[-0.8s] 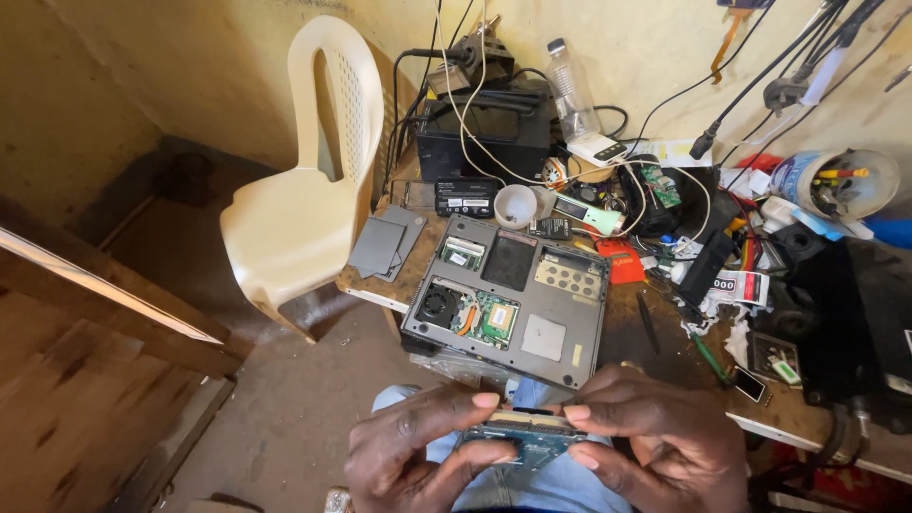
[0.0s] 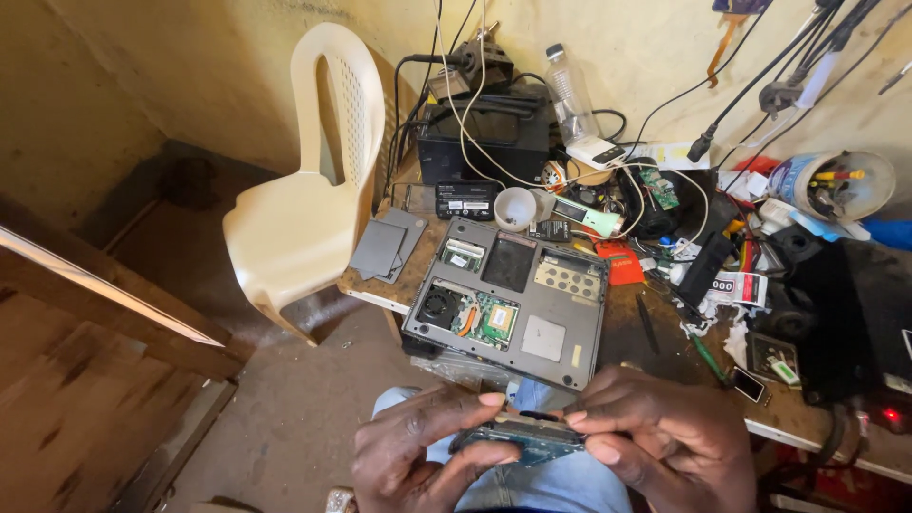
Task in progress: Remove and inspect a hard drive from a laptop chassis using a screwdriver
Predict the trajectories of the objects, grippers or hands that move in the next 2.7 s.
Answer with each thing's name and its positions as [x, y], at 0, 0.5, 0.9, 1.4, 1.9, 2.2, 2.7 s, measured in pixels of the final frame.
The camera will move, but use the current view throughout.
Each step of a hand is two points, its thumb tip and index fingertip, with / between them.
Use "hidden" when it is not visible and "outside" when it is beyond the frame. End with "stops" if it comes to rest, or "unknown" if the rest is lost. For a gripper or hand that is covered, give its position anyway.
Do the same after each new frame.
laptop hard drive: [523, 435] [538, 440] [550, 433] [566, 468] [567, 468] [568, 474] [570, 476]
left hand: [523, 448]/[496, 400] [528, 454]/[498, 408] [544, 461]/[523, 411] [557, 479]/[547, 433] [553, 490]/[545, 431] [549, 501]/[539, 451] [552, 502]/[539, 441]
right hand: [600, 446]/[575, 419] [591, 475]/[578, 426] [612, 429]/[581, 421] [596, 432]/[586, 442] [596, 421]/[591, 427] [595, 434]/[591, 439] [606, 441]/[597, 444]

